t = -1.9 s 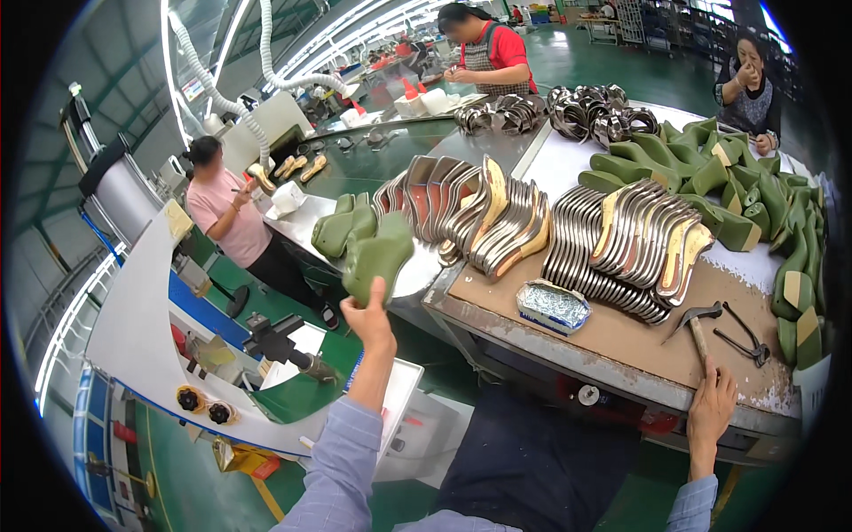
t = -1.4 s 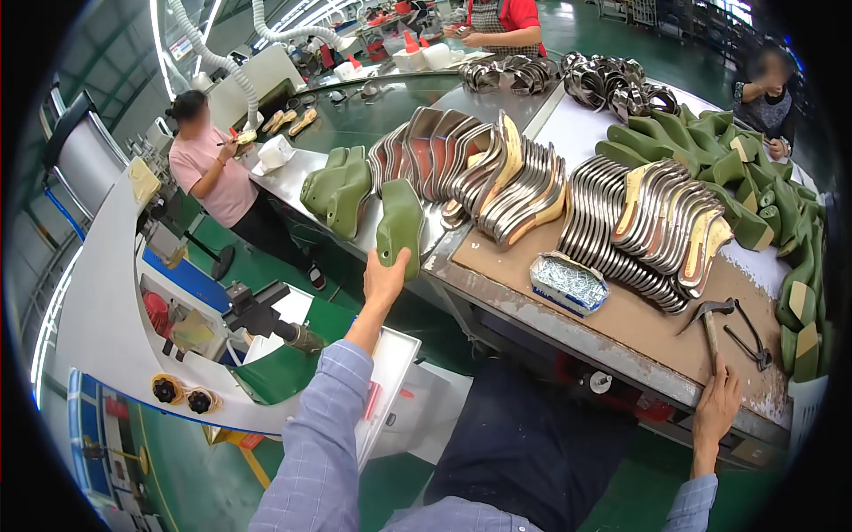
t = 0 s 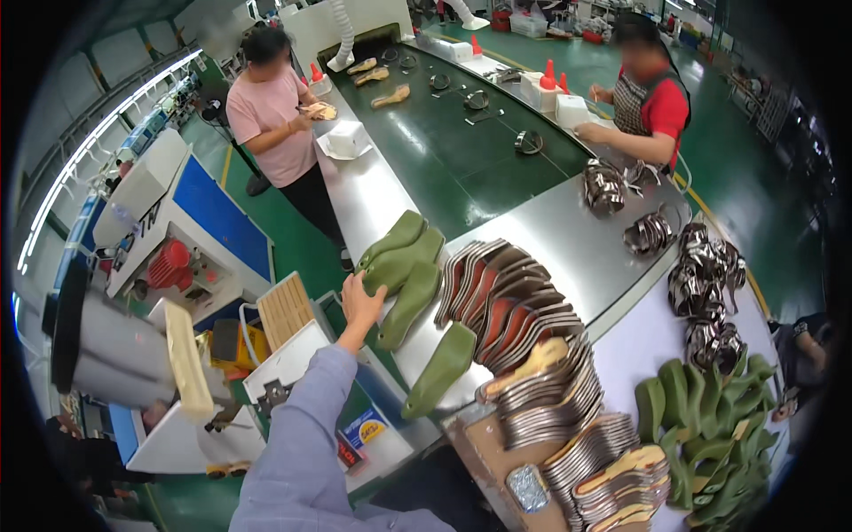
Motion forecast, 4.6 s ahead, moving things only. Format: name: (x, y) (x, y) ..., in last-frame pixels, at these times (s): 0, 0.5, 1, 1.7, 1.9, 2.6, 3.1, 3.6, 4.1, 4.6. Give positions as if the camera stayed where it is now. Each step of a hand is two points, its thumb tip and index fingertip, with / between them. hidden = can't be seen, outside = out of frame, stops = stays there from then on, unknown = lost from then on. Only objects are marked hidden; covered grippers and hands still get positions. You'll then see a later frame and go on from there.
green shoe last with insole: (441, 370) (441, 370) (441, 370) (441, 370) (441, 370) (415, 314) (391, 224) (403, 231) stops
green shoe last with insole: (409, 305) (409, 305) (409, 305) (417, 299) (417, 297) (398, 297) (375, 213) (387, 207) stops
green shoe last with insole: (403, 262) (398, 214) (378, 190) (378, 190) (378, 190) (378, 190) (378, 190) (378, 190) hidden hidden
green shoe last with insole: (390, 241) (380, 199) (361, 184) (361, 184) (361, 184) (361, 184) (361, 184) (361, 184) hidden hidden
left hand: (385, 290)/(360, 272) (393, 246)/(368, 225) (389, 239)/(365, 230) (413, 344)/(410, 324) (411, 338)/(408, 324) (412, 338)/(398, 332) (387, 242)/(372, 245) (435, 280)/(425, 273) (440, 299)/(446, 299) (419, 287)/(427, 285)
right hand: outside (490, 484)/(494, 475) (458, 445)/(466, 436) (409, 384)/(448, 350) (416, 370)/(451, 337) (460, 430)/(465, 419) (502, 500)/(510, 495) (496, 508)/(504, 501) (511, 504)/(521, 497) outside

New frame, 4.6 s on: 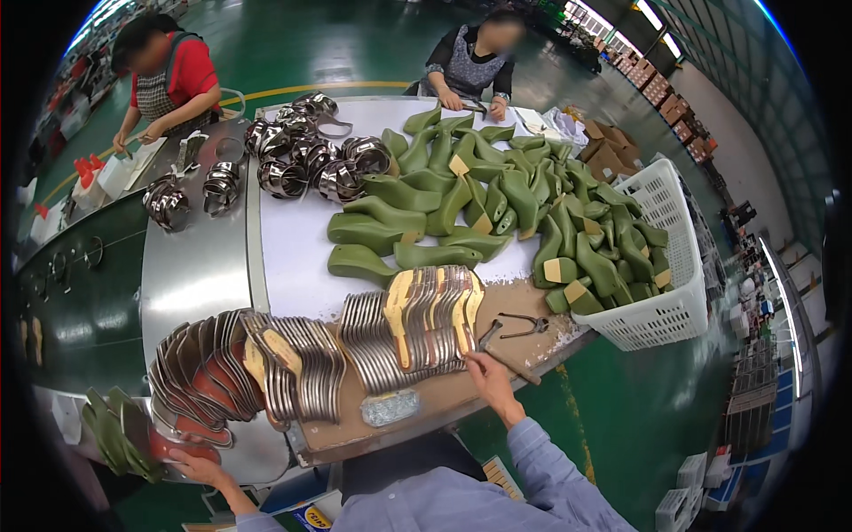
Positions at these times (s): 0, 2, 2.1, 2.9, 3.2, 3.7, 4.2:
green shoe last: (437, 255) (387, 484) (388, 494) (391, 477) (361, 463) (397, 463) (407, 435)
yellow and brown insole with silver rim: (184, 452) (347, 449) (347, 462) (363, 436) (353, 420) (395, 437) (424, 444)
green shoe last: (450, 206) (466, 202) (459, 202) (509, 280) stops
left hand: (173, 449)/(176, 437) (343, 493)/(356, 446) (343, 508)/(352, 461) (345, 460)/(362, 427) (340, 427)/(342, 403) (388, 456)/(391, 420) (380, 469)/(371, 453)
right hand: (470, 363)/(469, 354) (444, 227)/(461, 213) (443, 218)/(466, 202) (547, 285)/(540, 288) (560, 295)/(567, 287) (457, 469)/(438, 432) (461, 437)/(458, 424)

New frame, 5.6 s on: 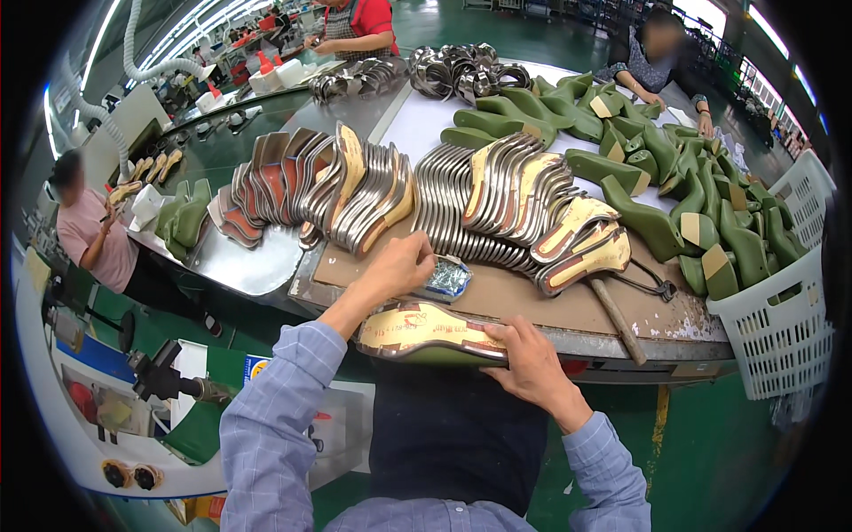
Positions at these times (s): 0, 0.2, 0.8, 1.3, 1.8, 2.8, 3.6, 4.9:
hammer with wooden handle: (612, 313) (612, 313) (607, 300) (627, 319) (590, 338) (716, 357) (622, 333) (642, 327)
green shoe last: (433, 354) (438, 353) (450, 349) (455, 348) (456, 354) (452, 356) (447, 358) (413, 328)
yellow and brown insole with silver rim: (430, 330) (435, 332) (446, 332) (446, 335) (447, 336) (445, 337) (441, 337) (414, 297)
left hand: (434, 260)/(424, 256) (457, 261)/(454, 262) (505, 336)/(502, 329) (500, 341)/(499, 335) (504, 348)/(502, 328) (468, 368)/(472, 322) (461, 369)/(466, 327) (468, 310)/(445, 233)
right hand: (488, 368)/(492, 328) (490, 371)/(495, 329) (617, 323)/(622, 296) (627, 371)/(634, 342) (599, 400)/(610, 365) (651, 423)/(694, 389) (605, 392)/(625, 361) (649, 367)/(654, 344)

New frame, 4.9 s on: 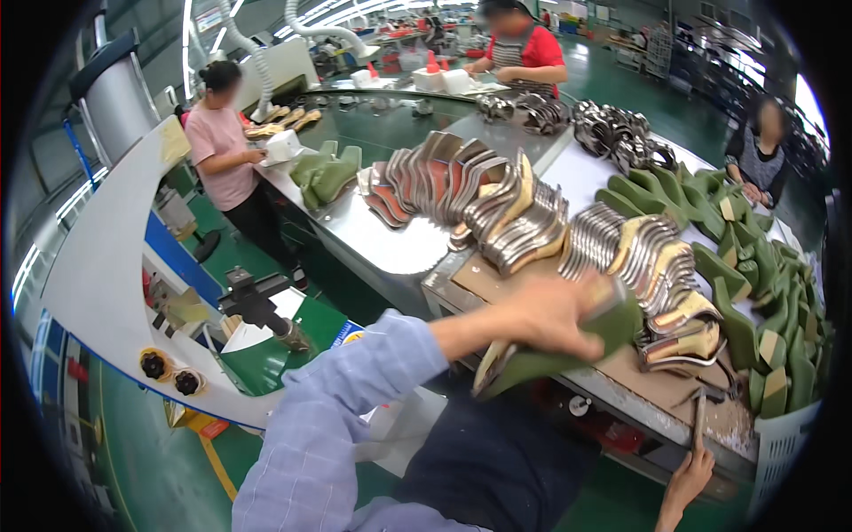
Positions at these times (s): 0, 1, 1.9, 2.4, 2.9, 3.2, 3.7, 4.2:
green shoe last: (566, 348) (341, 188) (352, 194) stops
green shoe last: (736, 326) (736, 326) (736, 326) (729, 324) (656, 312) (625, 352) (550, 355) (554, 354)
yellow and brown insole with silver rim: hidden hidden (588, 186) (599, 257) (617, 283) (630, 303) (538, 373) (539, 370)
left hand: (590, 351)/(588, 280) (340, 215)/(326, 215) (591, 212)/(589, 195) (606, 272)/(605, 245) (655, 278)/(678, 287) (584, 257)/(596, 219) (541, 300)/(552, 290) (565, 308)/(562, 302)
right hand: (690, 459)/(702, 438) (686, 461)/(699, 442) (725, 404)/(745, 390) (739, 339)/(739, 345) (696, 359)/(677, 343) (618, 396)/(658, 359) (569, 414)/(582, 388) (567, 414)/(583, 390)

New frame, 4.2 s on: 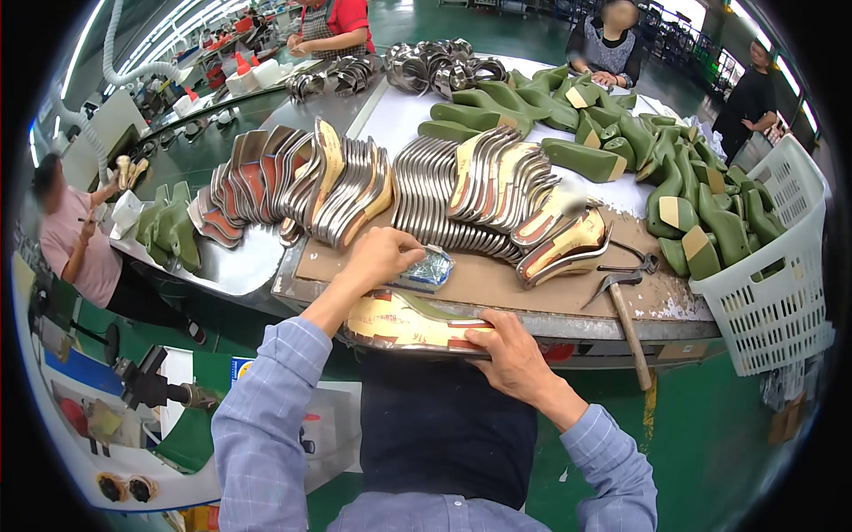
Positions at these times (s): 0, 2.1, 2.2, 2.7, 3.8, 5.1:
hammer with wooden handle: (624, 317) (644, 349) (625, 355) (588, 317) (601, 348) (618, 301)
green shoe last: (423, 307) (430, 346) (429, 349) (427, 346) (428, 346) (221, 306)
yellow and brown insole with silver rim: (417, 329) (432, 329) (431, 330) (429, 328) (430, 327) (238, 307)
left hand: (422, 255)/(418, 249) (458, 361)/(469, 317) (456, 362)/(468, 319) (458, 359)/(465, 321) (460, 356)/(462, 319) (212, 322)/(211, 320)
right hand: (471, 359)/(471, 332) (631, 387)/(650, 355) (609, 400)/(626, 361) (597, 377)/(612, 339) (575, 393)/(589, 359) (632, 332)/(637, 310)

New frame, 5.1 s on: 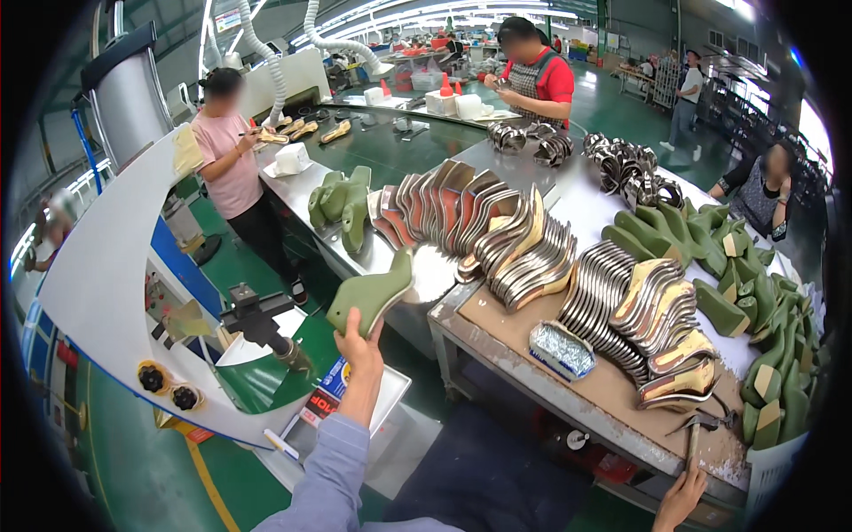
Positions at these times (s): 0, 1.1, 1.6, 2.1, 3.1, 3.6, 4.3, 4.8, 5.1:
hammer with wooden handle: (694, 447) (696, 448) (698, 454) hidden hidden hidden (446, 133) (545, 264) (573, 329)
green shoe last with insole: (338, 197) (338, 197) (338, 197) (336, 193) (329, 179) stops
green shoe last with insole: (321, 199) (321, 199) (321, 199) (322, 198) (311, 184) stops
green shoe last: (355, 210) (356, 203) (362, 199) (351, 219) (361, 232) (343, 192) (384, 202) (343, 198) (346, 198)
yellow and brown insole with silver rim: hidden hidden hidden hidden hidden (319, 164) (365, 170) (345, 174) hidden
green shoe last: (370, 295) (380, 250) stops
left hand: (357, 305)/(352, 301) (359, 237)/(364, 242) (358, 219)/(341, 213) (343, 204)/(318, 200) (368, 228)/(352, 219) (308, 161)/(338, 162) (361, 163)/(375, 173) (355, 186)/(327, 183) (339, 208)/(334, 190)
right hand: (688, 478)/(701, 461) (685, 476)/(697, 465) (688, 478)/(700, 467) (684, 473)/(692, 461) (610, 446)/(634, 433) (607, 334)/(615, 337) (429, 158)/(441, 123) (546, 288)/(553, 272) (574, 357)/(587, 340)

